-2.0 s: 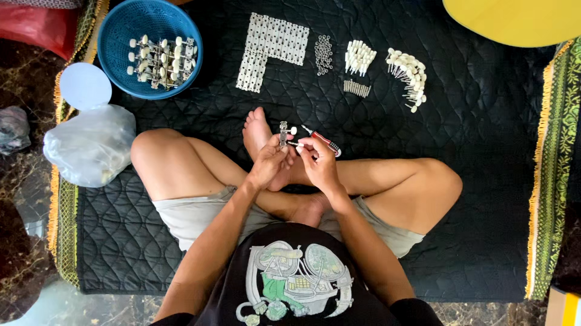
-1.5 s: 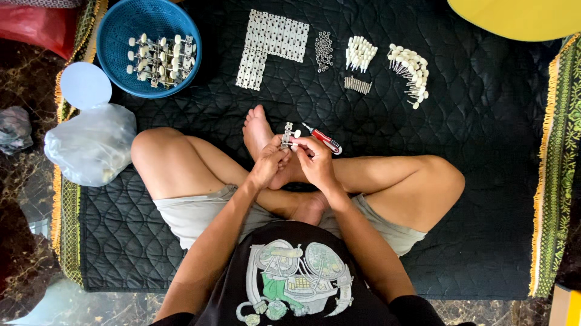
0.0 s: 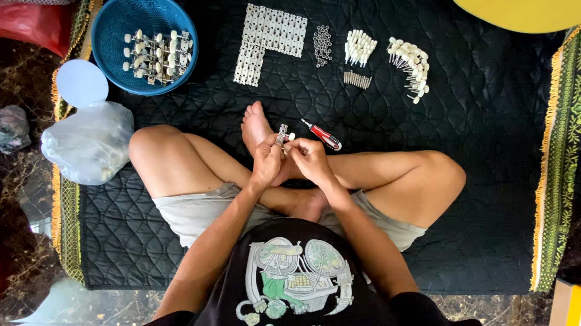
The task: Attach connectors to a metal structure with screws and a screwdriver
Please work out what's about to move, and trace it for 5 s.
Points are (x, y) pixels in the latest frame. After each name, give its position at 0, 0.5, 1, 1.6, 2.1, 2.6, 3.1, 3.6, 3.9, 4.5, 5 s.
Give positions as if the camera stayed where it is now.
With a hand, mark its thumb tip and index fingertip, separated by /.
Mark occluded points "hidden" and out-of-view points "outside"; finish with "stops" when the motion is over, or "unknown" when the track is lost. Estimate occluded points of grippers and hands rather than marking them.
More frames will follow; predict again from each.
metal tuner mounting plate: (281, 137) (279, 134) (279, 135) (276, 133) (279, 133) (278, 134) (276, 132) (276, 133) (274, 133) (276, 138) (291, 155)
tuning peg with white knob: (287, 148) (285, 147) (285, 146) (284, 144) (286, 143) (284, 143) (282, 142) (282, 143) (280, 143) (284, 148) (297, 169)
small metal string post: (369, 82) (369, 82) (369, 82) (369, 82) (369, 82) (368, 84) (368, 85) (367, 86) (370, 92) (368, 97) hidden
left hand: (277, 144)/(289, 138) (277, 143)/(288, 137) (277, 143)/(287, 138) (276, 141)/(287, 136) (279, 143)/(287, 138) (279, 147)/(288, 139) (276, 146)/(282, 138) (276, 147)/(285, 138) (274, 147)/(283, 138) (279, 151)/(283, 141) (295, 173)/(299, 166)
right hand: (289, 148)/(283, 146) (283, 148)/(283, 143) (288, 145)/(285, 149) (284, 148)/(285, 139) (286, 147)/(284, 144) (358, 94)/(358, 87) (364, 87)/(366, 73) (366, 88)/(371, 82) (373, 90)/(376, 86) (370, 90)/(374, 90) (355, 84)/(361, 88)

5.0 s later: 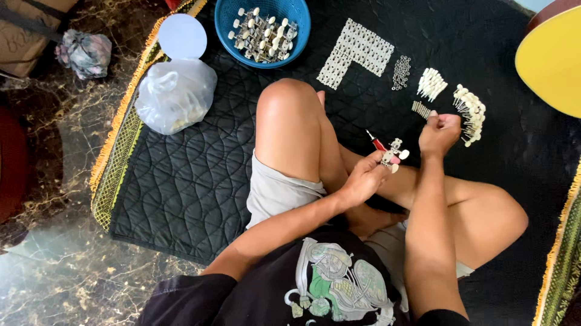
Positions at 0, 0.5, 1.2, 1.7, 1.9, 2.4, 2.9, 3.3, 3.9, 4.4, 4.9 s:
metal tuner mounting plate: (391, 153) (384, 155) (375, 147) (392, 161) (387, 157) (375, 147) (382, 146) (383, 151) (395, 131) (402, 126) (400, 124)
tuning peg with white knob: (393, 167) (386, 168) (380, 161) (395, 174) (391, 170) (381, 157) (387, 156) (388, 159) (403, 139) (409, 133) (406, 129)
left hand: (389, 170)/(397, 165) (384, 167)/(390, 165) (378, 159)/(376, 162) (390, 173)/(397, 175) (388, 167)/(394, 172) (380, 157)/(385, 163) (384, 157)/(390, 157) (385, 159)/(390, 155) (398, 140)/(406, 131) (408, 131)/(402, 128) (407, 128)/(398, 124)
right hand: (435, 112)/(439, 117) (430, 105)/(431, 102) (440, 104)/(437, 94) (435, 115)/(435, 106) (429, 114)/(430, 108) (419, 112)/(417, 109) (422, 114)/(420, 109) (420, 114)/(418, 111) (409, 118)/(408, 112) (400, 128)/(400, 125) (400, 128)/(395, 120)

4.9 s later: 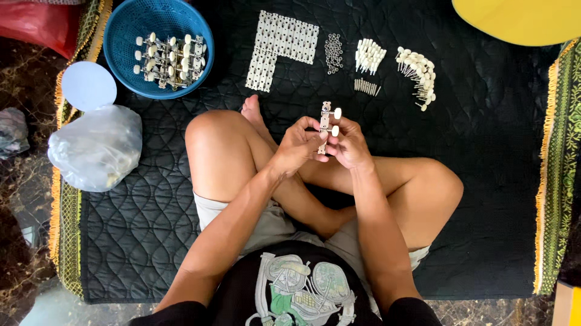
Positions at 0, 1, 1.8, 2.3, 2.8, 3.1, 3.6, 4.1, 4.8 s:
metal tuner mounting plate: (325, 127) (318, 124) (331, 83) (318, 35) (298, 32) (309, 27) (314, 39) (324, 42) (324, 53)
tuning peg with white knob: (333, 130) hidden (340, 93) (328, 41) (310, 33) (319, 36) (325, 42) (334, 50) (332, 57)
small metal string post: hidden (307, 130) hidden hidden hidden hidden (307, 43) (313, 48) (312, 55)
left hand: (329, 133)/(323, 128) (323, 135)/(320, 125) (334, 101)/(329, 87) (323, 45)/(317, 38) (303, 37)/(295, 32) (313, 39)/(305, 33) (320, 46)/(312, 39) (328, 55)/(320, 46) (328, 61)/(320, 56)
right hand: (329, 129)/(323, 121) (319, 127)/(314, 123) (275, 127)/(278, 124) (264, 108)/(268, 111) (260, 103)/(262, 111) (321, 72)/(320, 71) (326, 76)/(331, 72) (326, 74)/(333, 78) (343, 81)/(342, 79)

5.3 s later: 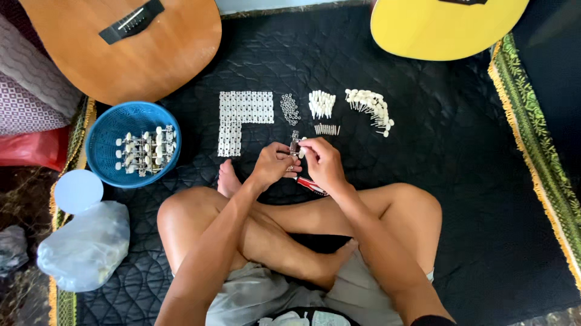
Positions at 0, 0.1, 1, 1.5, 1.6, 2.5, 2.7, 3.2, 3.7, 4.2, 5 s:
metal tuner mounting plate: (294, 148) (294, 149) (295, 148) (297, 153) (297, 152) (296, 150) (297, 150) (295, 150) (295, 149) (283, 140) (281, 143)
tuning peg with white knob: (300, 153) hidden hidden hidden hidden hidden hidden hidden (301, 155) (291, 144) (289, 146)
screwdriver with stars-and-stripes handle: (310, 185) (310, 185) (310, 185) (310, 185) (310, 185) (310, 185) (310, 185) (310, 185) (310, 185) (305, 183) (307, 145)
left hand: (296, 158)/(291, 151) (296, 159)/(291, 152) (292, 159)/(290, 151) (292, 163)/(291, 153) (293, 162)/(291, 154) (294, 160)/(291, 153) (295, 161)/(292, 153) (297, 160)/(293, 154) (297, 158)/(293, 154) (287, 148)/(281, 146) (284, 150)/(278, 146)
right hand: (304, 148)/(298, 143) (300, 148)/(294, 144) (299, 150)/(293, 148) (297, 153)/(292, 152) (299, 153)/(292, 151) (297, 152)/(295, 148) (298, 150)/(294, 149) (298, 150)/(293, 147) (302, 146)/(296, 143) (309, 191)/(310, 179) (314, 152)/(308, 141)

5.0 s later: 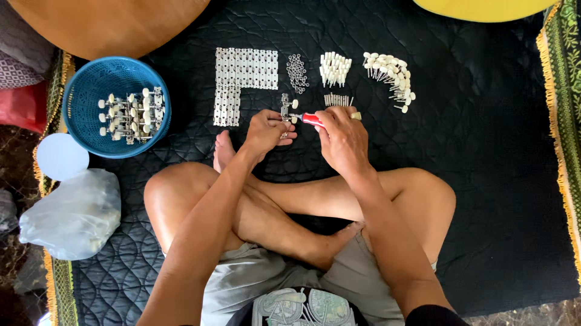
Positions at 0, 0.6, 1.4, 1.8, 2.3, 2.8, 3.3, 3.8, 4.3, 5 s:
left hand: (288, 123)/(282, 117) (289, 124)/(284, 119) (284, 121)/(276, 111) stops

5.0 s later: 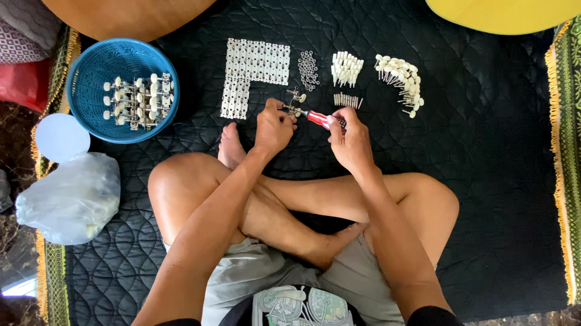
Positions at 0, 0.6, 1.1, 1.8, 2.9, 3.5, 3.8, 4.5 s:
right hand: (328, 118)/(331, 116) (327, 125)/(336, 112) (330, 122)/(333, 114) (329, 124)/(336, 113) (324, 132)/(335, 113) (330, 120)/(334, 120) (326, 125)/(333, 115) (323, 133)/(333, 115)

